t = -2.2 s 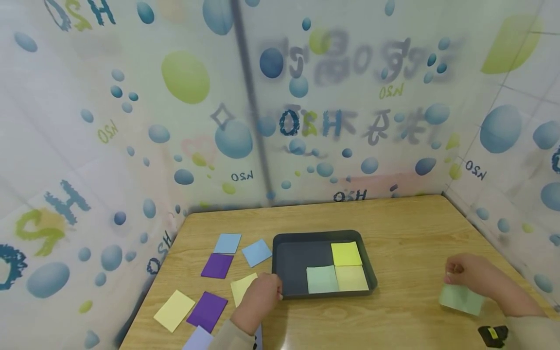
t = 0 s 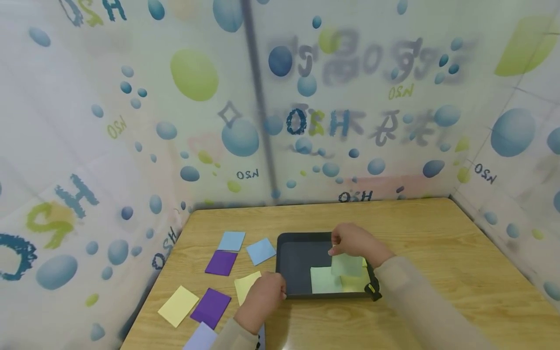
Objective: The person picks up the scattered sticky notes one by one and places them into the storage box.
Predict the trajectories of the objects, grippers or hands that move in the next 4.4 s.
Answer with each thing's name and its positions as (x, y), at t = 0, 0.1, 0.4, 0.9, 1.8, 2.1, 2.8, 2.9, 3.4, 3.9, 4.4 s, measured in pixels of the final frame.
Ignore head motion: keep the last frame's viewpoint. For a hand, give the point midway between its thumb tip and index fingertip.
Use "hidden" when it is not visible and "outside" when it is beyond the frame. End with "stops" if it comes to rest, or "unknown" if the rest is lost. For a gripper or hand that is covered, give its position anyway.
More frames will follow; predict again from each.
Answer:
light green sticky note pad: (347, 265) (343, 266) (338, 268) (333, 275) (327, 280) stops
right hand: (329, 252) (325, 254) (321, 256) (314, 263) (308, 269) (309, 270) (308, 268) (308, 267) (317, 258) (328, 264) (355, 285)

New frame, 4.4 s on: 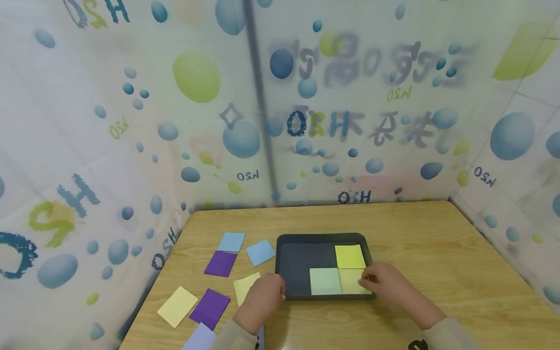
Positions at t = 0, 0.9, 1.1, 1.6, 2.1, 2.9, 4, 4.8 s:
lavender sticky note pad: (261, 338) (261, 338) (261, 338) (261, 338) (261, 338) (249, 335) (251, 335) (256, 314)
left hand: (278, 299) (278, 299) (278, 299) (277, 296) (255, 301) (248, 326) (248, 318) (257, 293)
right hand: (355, 286) (364, 302) stops

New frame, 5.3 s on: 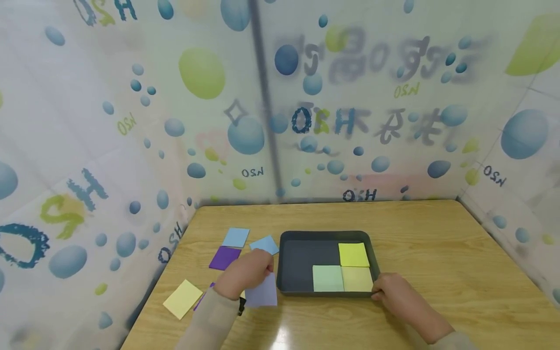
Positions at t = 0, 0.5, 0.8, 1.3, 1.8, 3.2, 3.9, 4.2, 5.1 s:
lavender sticky note pad: (262, 290) (273, 277) (281, 270) (292, 267) (296, 270) (300, 278) stops
left hand: (263, 272) (274, 259) (279, 253) (290, 247) (298, 255) (301, 266) (302, 269) (301, 268) (299, 260)

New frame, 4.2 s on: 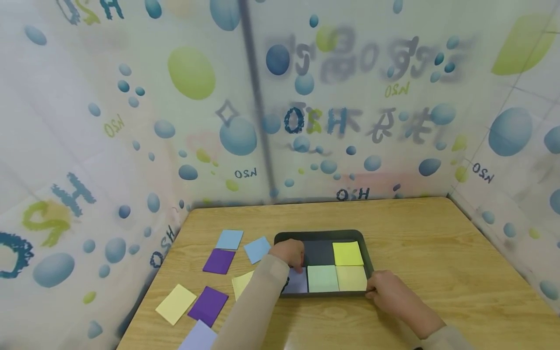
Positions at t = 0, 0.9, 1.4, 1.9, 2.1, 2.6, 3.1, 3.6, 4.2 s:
pale yellow sticky note pad: (242, 284) (242, 284) (242, 284) (242, 284) (242, 284) (253, 284) (253, 285) (251, 286) (250, 279)
left hand: (296, 269) (294, 260) (280, 260) (262, 270) (254, 273) (242, 281) (241, 280) (241, 279) (242, 265)

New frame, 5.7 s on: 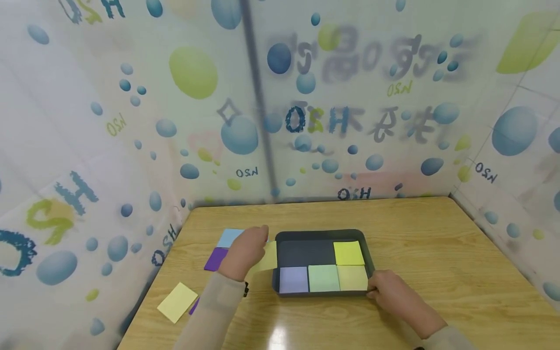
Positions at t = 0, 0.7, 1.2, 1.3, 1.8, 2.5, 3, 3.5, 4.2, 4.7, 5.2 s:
pale yellow sticky note pad: (266, 257) (296, 254) (317, 255) (321, 255) (337, 257) (347, 263) (353, 270) (353, 275) stops
left hand: (257, 245) (290, 245) (312, 243) (316, 243) (333, 244) (345, 249) (351, 257) (349, 264) (344, 263) (350, 263) (349, 257)

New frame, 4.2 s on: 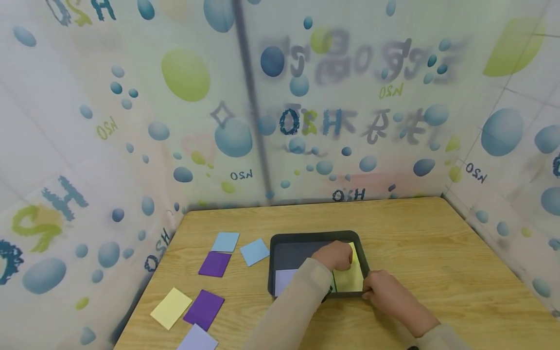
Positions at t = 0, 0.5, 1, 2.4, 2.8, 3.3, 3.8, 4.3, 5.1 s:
left hand: (339, 265) (345, 264) (344, 259) (318, 256) (307, 251) (280, 236) (263, 238) (255, 247) (253, 248)

